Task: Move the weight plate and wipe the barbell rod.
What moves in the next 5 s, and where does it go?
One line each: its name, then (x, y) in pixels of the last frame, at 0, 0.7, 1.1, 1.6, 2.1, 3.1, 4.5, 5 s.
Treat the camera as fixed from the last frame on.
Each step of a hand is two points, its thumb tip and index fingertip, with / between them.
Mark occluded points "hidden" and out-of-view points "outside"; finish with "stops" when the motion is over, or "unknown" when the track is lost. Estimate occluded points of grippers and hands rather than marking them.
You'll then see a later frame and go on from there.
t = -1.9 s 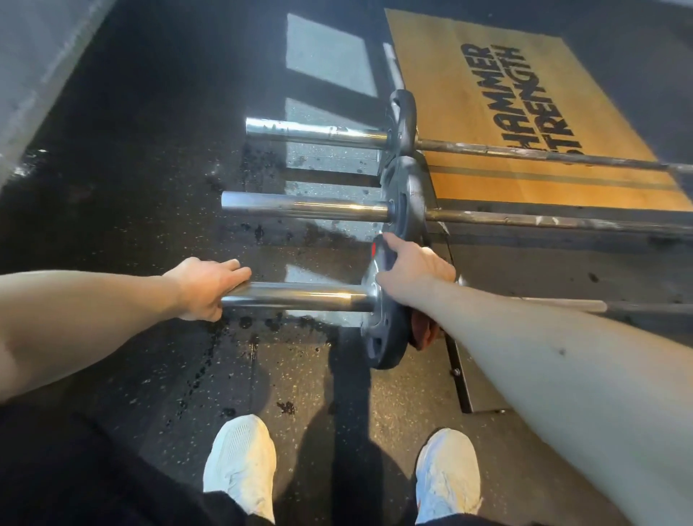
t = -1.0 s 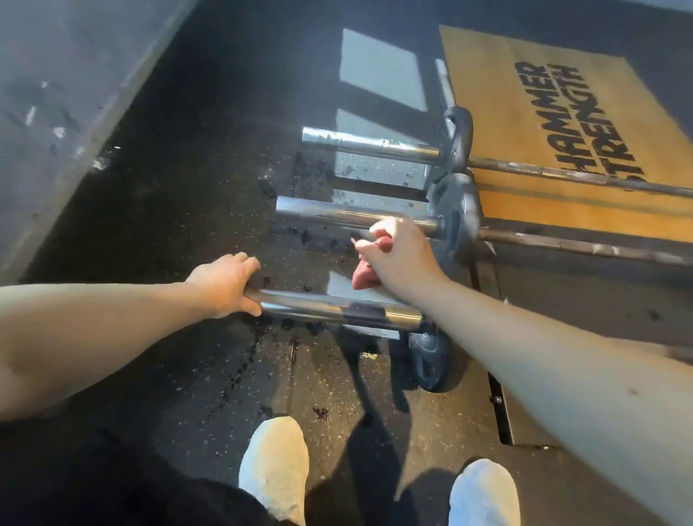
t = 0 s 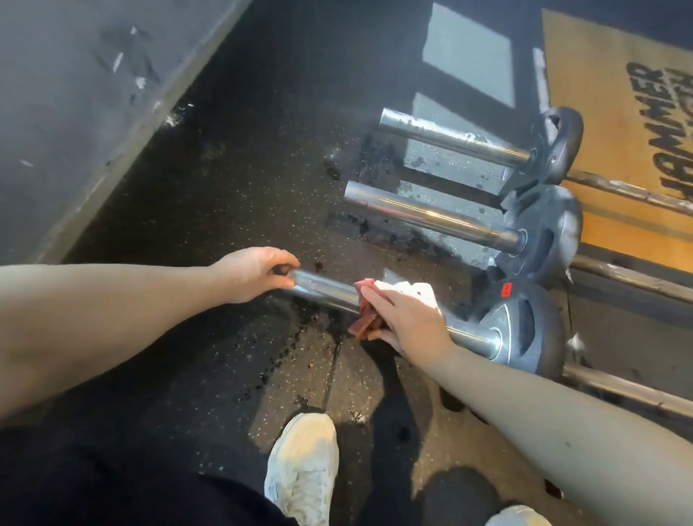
reddish-brown cloth: (371, 307) (318, 294) (424, 327) (685, 352) outside outside (653, 341) (631, 341)
left hand: (289, 281)/(298, 265) (290, 281)/(297, 262) (307, 266)/(321, 243) outside outside outside outside/(687, 253) outside
right hand: (370, 333)/(365, 283) (307, 311)/(319, 271) (430, 335)/(435, 314) (688, 369)/(687, 294) outside outside outside outside

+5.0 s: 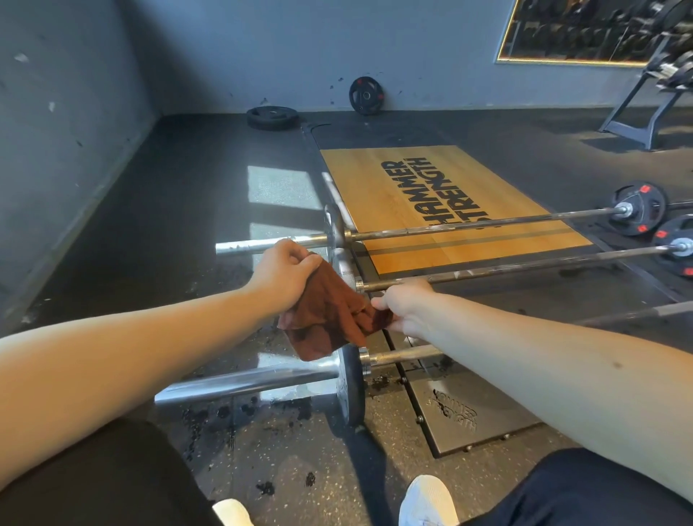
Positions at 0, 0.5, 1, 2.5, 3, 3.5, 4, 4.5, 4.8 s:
reddish-brown cloth: (329, 313) (323, 303) (313, 290) (253, 264) (240, 294) (272, 291) (242, 294) (244, 293) (254, 294)
left hand: (320, 249)/(314, 262) (310, 274)/(314, 263) (282, 265)/(274, 268) (218, 293)/(215, 278) (195, 307)/(198, 301) (196, 308)/(201, 298) stops
right hand: (370, 308)/(379, 299) (339, 310)/(346, 303) (328, 257)/(334, 262) (256, 282)/(256, 275) (237, 310)/(235, 288) (268, 304)/(273, 288) (243, 310)/(245, 296) (238, 309)/(243, 296) (252, 304)/(251, 288)

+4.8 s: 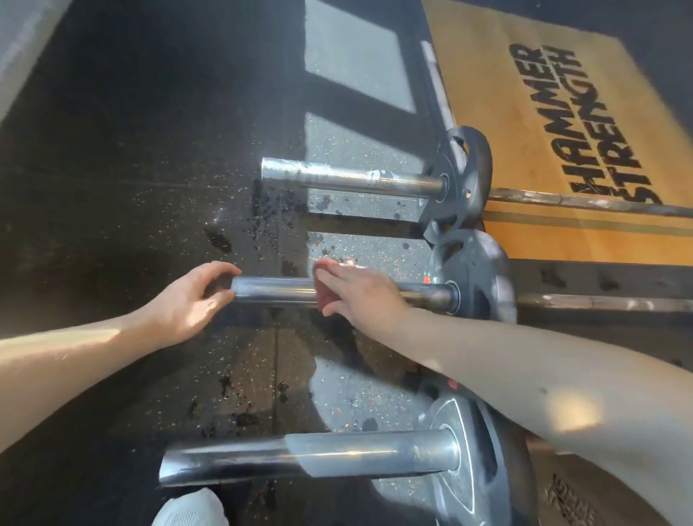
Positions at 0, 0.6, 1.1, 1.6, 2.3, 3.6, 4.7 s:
reddish-brown cloth: (327, 284) (386, 274) (432, 278) (281, 269) (414, 274) (365, 288) (387, 287)
left hand: (231, 293)/(241, 275) (247, 298)/(247, 276) (250, 298)/(248, 275) (235, 303)/(246, 274) (236, 301)/(247, 278) (265, 314)/(261, 283) (258, 316)/(270, 283)
right hand: (322, 306)/(320, 270) (375, 306)/(372, 279) (434, 309)/(427, 276) (277, 313)/(270, 286) (402, 313)/(407, 280) (367, 310)/(361, 276) (393, 316)/(387, 281)

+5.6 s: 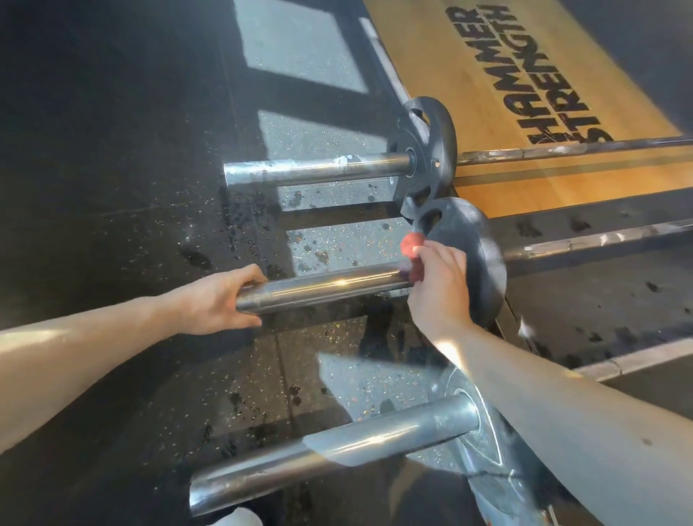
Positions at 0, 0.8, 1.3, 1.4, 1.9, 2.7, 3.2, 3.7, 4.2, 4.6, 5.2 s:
reddish-brown cloth: (414, 254) (392, 256) (370, 264) (407, 259) (239, 276) (244, 278) (410, 261) (408, 258) (297, 275) (345, 270) (344, 271)
left hand: (257, 326)/(265, 291) (235, 328)/(236, 293) (230, 328)/(225, 295) (232, 327)/(226, 294) (209, 326)/(207, 283) (233, 320)/(228, 284) (258, 316)/(248, 291) (263, 279)/(246, 296) (254, 289)/(249, 275) (275, 297)/(267, 286) (328, 280)/(323, 266)
right hand: (424, 288)/(412, 257) (370, 294)/(373, 254) (392, 295)/(362, 259) (414, 292)/(397, 262) (239, 325)/(221, 274) (246, 322)/(230, 287) (412, 292)/(405, 256) (396, 275)/(400, 267) (311, 302)/(299, 263) (354, 304)/(349, 255) (353, 274)/(357, 259)

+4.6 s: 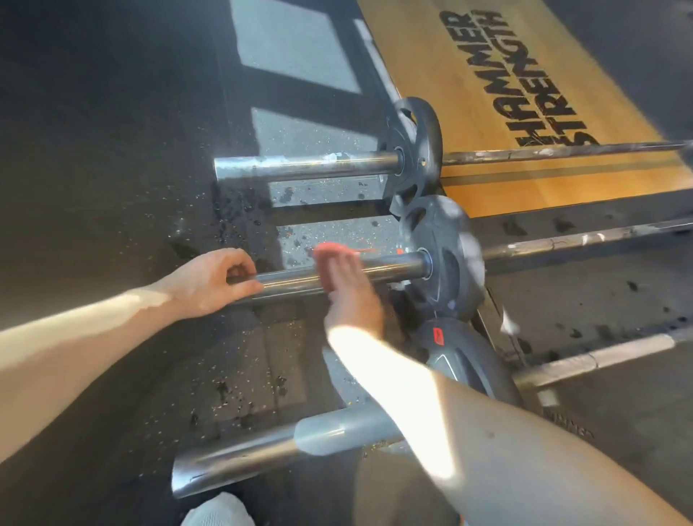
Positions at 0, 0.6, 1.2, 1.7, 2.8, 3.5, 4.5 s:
reddish-brown cloth: (331, 262) (328, 261) (349, 277) (343, 296) (269, 285) (267, 286) (274, 285)
left hand: (261, 286)/(254, 276) (312, 270)/(308, 257) (339, 261)/(337, 260) (318, 287)/(328, 272) (244, 315)/(228, 272) (241, 328)/(239, 277) (259, 317)/(262, 284)
right hand: (340, 295)/(335, 247) (336, 263)/(341, 249) (368, 260)/(369, 242) (354, 264)/(359, 251) (401, 274)/(390, 249) (462, 278)/(461, 235) (482, 262)/(478, 253)

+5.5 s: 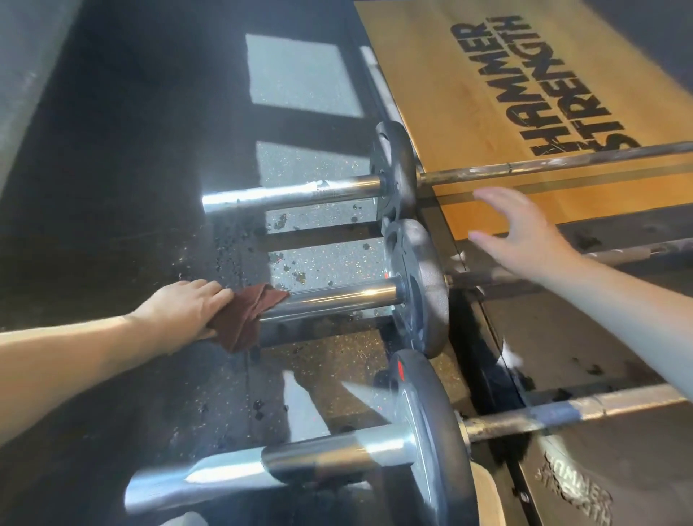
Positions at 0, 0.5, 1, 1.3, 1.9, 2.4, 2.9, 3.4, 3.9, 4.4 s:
reddish-brown cloth: (245, 314) (264, 338) (285, 294) (228, 302) (240, 308) (213, 306) (339, 299) (350, 294) (209, 310) (279, 289)
left hand: (221, 333)/(226, 303) (261, 344)/(246, 335) (175, 321)/(184, 310) (173, 334)/(183, 304) (180, 322)/(185, 304) (187, 323)/(189, 303) (218, 337)/(203, 304) (214, 308)/(209, 315) (214, 281)/(226, 320) (189, 287)/(207, 306)
right hand: (471, 232)/(474, 193) (260, 313)/(256, 320) (266, 299)/(272, 286) (228, 318)/(226, 298) (253, 317)/(242, 300) (215, 327)/(201, 303) (351, 288)/(351, 262) (349, 296)/(362, 262) (218, 324)/(211, 303) (280, 316)/(275, 295)

